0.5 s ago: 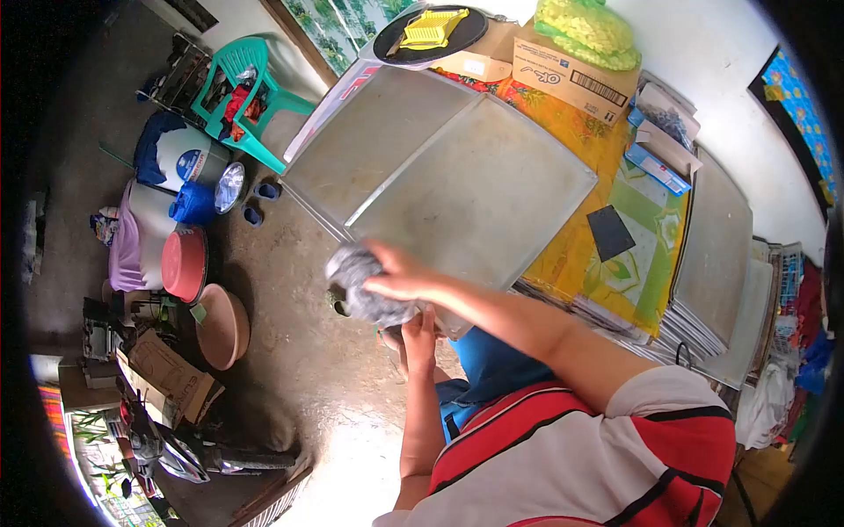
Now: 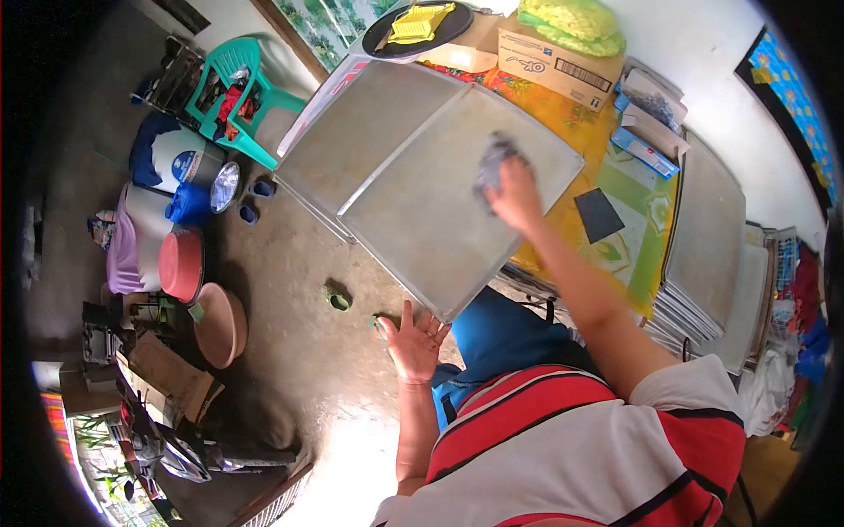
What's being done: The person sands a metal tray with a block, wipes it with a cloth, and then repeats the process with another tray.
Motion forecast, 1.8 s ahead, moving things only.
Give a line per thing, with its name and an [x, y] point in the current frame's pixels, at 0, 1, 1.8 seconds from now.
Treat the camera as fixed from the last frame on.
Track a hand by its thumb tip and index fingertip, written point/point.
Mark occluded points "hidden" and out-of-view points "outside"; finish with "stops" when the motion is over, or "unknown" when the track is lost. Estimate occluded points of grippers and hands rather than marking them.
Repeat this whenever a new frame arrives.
grey cloth: [496, 169] [545, 168] [448, 130]
left hand: [379, 320]/[409, 303] [451, 299]/[397, 285] [437, 311]/[406, 293]
right hand: [490, 186]/[503, 164] [536, 157]/[559, 144] [442, 148]/[438, 134]

